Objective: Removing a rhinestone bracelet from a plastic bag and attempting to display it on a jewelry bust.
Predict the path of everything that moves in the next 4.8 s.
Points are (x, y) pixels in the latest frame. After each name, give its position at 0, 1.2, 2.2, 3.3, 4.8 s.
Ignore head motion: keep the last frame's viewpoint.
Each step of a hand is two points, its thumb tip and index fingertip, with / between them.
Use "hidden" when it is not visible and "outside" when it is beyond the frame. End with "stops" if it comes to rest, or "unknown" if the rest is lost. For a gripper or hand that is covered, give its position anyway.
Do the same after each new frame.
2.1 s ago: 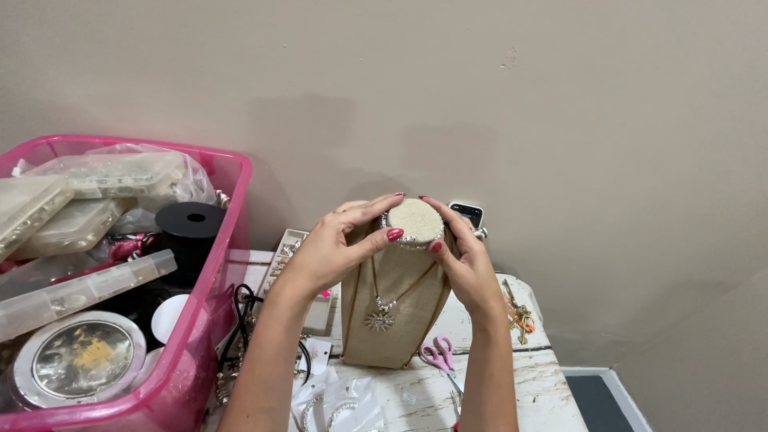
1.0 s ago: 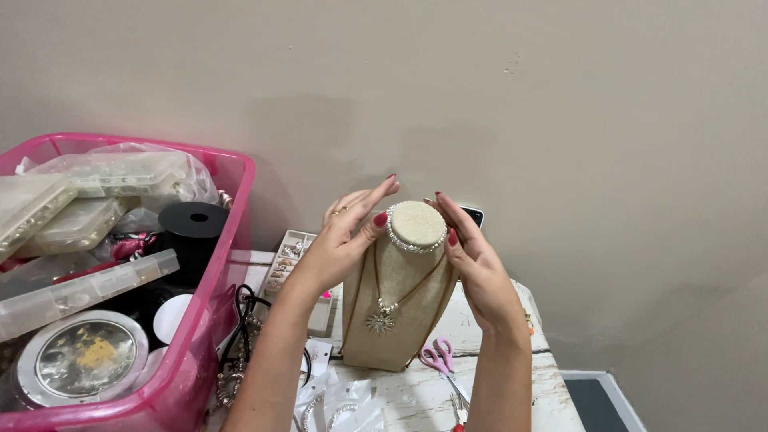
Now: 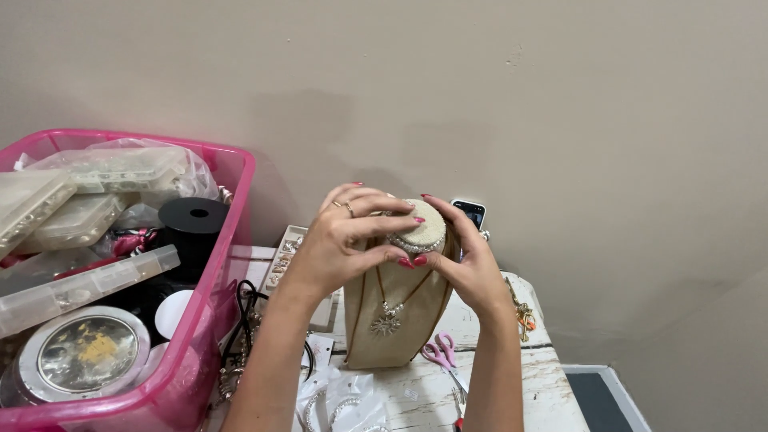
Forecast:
rhinestone coil bracelet: (418, 240) (419, 232) (415, 228) (447, 200) (429, 231)
left hand: (408, 262)/(415, 221) (400, 204)/(397, 202) (406, 271)/(399, 190) (406, 276)/(395, 188) (384, 201)/(381, 201)
right hand: (410, 262)/(427, 197) (409, 257)/(427, 201) (396, 264)/(421, 201) (468, 211)/(465, 202) (495, 207)/(475, 217)

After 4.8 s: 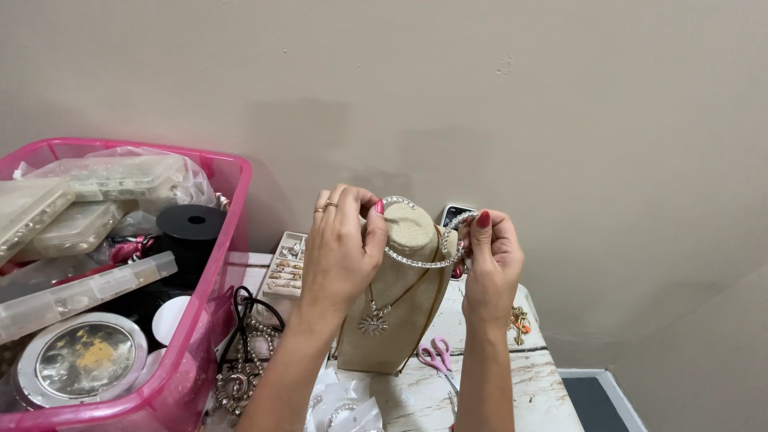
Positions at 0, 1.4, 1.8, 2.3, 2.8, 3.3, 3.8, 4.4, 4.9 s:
rhinestone coil bracelet: (422, 236) (421, 244) (431, 248) (411, 243) (407, 246) (405, 244) (404, 245) (406, 246) (410, 242)
beige jewelry display bust: (390, 302) (401, 302) (408, 309) (396, 305) stops
left hand: (378, 208)/(375, 207) (401, 219)/(407, 209) (432, 278)/(424, 219) (407, 293)/(401, 215) (413, 285)/(411, 208) (410, 286)/(398, 210) (412, 280)/(405, 210) (402, 272)/(377, 231) (381, 254)/(381, 223)
right hand: (486, 213)/(467, 222) (453, 208)/(447, 205) (449, 213)/(438, 213) (423, 205)/(420, 213) (421, 214)/(415, 220) (448, 213)/(401, 202) (416, 218)/(409, 217) (426, 217)/(411, 213) (440, 239)/(425, 217)

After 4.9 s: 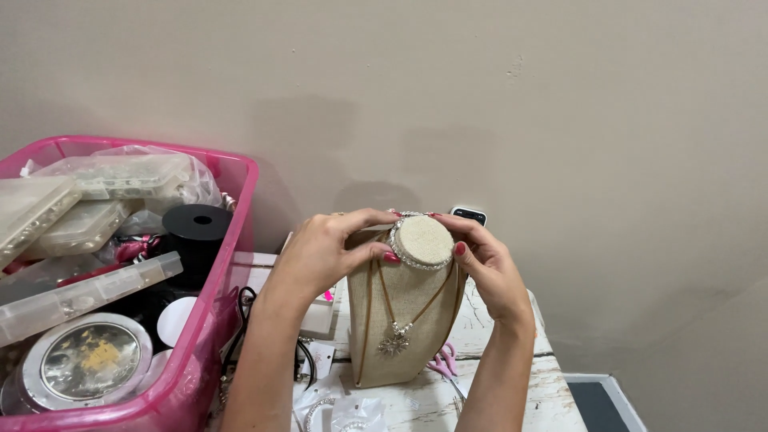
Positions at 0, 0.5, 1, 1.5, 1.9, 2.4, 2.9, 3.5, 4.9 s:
rhinestone coil bracelet: (420, 244) (426, 243) (424, 238) (424, 241) (424, 237) (424, 237) (424, 237) (425, 228) (439, 234)
left hand: (391, 255)/(391, 224) (400, 239)/(407, 215) (382, 249)/(386, 193) (403, 244)/(410, 212) (399, 239)/(403, 191) (390, 235)/(395, 210) (391, 231)/(388, 192) (411, 263)/(406, 209) (429, 281)/(431, 198)
right hand: (451, 241)/(435, 219) (452, 246)/(442, 216) (462, 255)/(463, 207) (444, 254)/(442, 217) (460, 244)/(457, 203) (453, 252)/(450, 216) (459, 248)/(452, 211) (419, 268)/(436, 205) (466, 220)/(442, 220)

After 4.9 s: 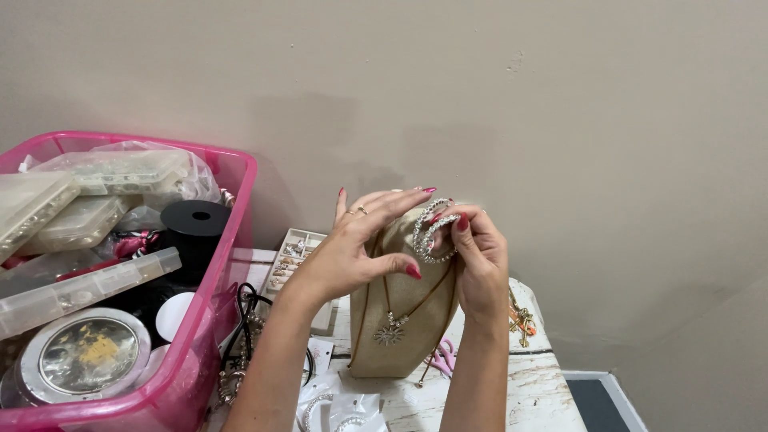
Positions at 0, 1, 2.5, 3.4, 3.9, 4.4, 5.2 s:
rhinestone coil bracelet: (436, 230) (447, 229) (437, 228) (467, 219) (442, 223) (430, 220) (436, 237)
left hand: (425, 277)/(427, 194) (422, 225)/(433, 225) (435, 236)/(435, 238) (449, 236)/(458, 214) (419, 216)/(430, 198) (406, 203)/(414, 189) (417, 211)/(430, 209)
right hand: (463, 216)/(439, 216) (451, 230)/(443, 244) (454, 231)/(439, 245) (509, 213)/(484, 230) (504, 208)/(479, 227) (496, 209)/(471, 226) (451, 210)/(439, 207)

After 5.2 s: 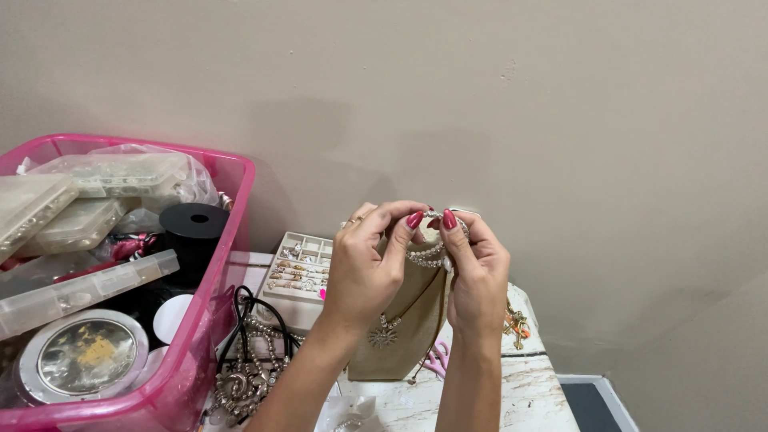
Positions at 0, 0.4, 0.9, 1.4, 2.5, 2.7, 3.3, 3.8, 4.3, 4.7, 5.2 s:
rhinestone coil bracelet: (432, 240) (430, 240) (430, 236) (439, 230) (457, 232) (438, 229) (424, 230) (433, 231) (431, 234) (430, 239) (427, 239)
left hand: (414, 214)/(427, 212) (415, 216)/(433, 210) (420, 221)/(426, 202) (430, 226)/(430, 207) (462, 273)/(448, 197) (443, 267)/(432, 197) (406, 238)/(416, 195) (412, 245)/(423, 213) (409, 230)/(416, 210) (392, 220)/(401, 211) (399, 225)/(406, 216)
right hand: (447, 213)/(435, 210) (453, 214)/(436, 215) (463, 213)/(442, 213) (457, 216)/(454, 185) (491, 238)/(489, 208) (467, 235)/(464, 205) (442, 243)/(442, 210) (434, 256)/(441, 230) (449, 251)/(455, 244) (471, 247)/(464, 250) (463, 238)/(456, 241)

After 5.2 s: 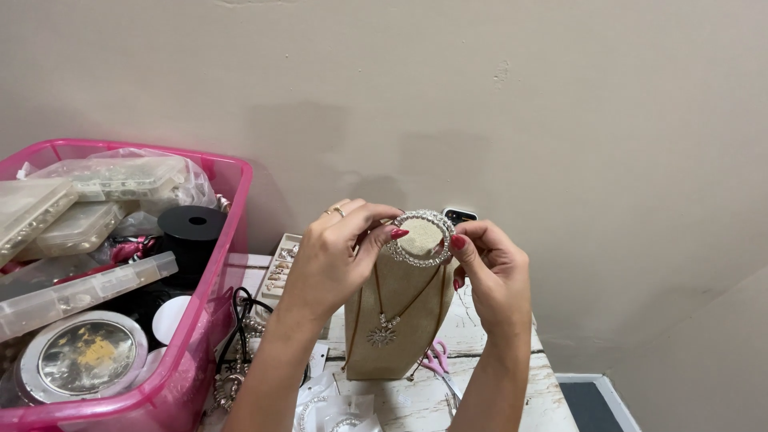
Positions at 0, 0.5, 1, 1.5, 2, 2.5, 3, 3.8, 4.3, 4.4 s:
rhinestone coil bracelet: (422, 238) (413, 262) (402, 349) (392, 380) (416, 337) (410, 343) (409, 337) (444, 326) (424, 334) (413, 350)
small clear plastic bag: hidden outside outside outside (384, 414) (377, 400) (376, 396) (383, 406) (374, 379) (375, 387)
left hand: (395, 224)/(402, 215) (397, 254)/(397, 233) (390, 410)/(362, 394) outside (378, 423)/(384, 406) (384, 383)/(386, 375) (395, 408)/(400, 374) outside/(409, 405) outside/(399, 371) outside/(405, 379)
right hand: (458, 237)/(452, 239) (426, 276)/(429, 260) (413, 342)/(408, 339) (404, 377)/(402, 366) (433, 339)/(426, 328) (409, 376)/(398, 351) (408, 352)/(406, 359) (403, 357)/(410, 339) (450, 343)/(443, 318) (437, 348)/(429, 325)

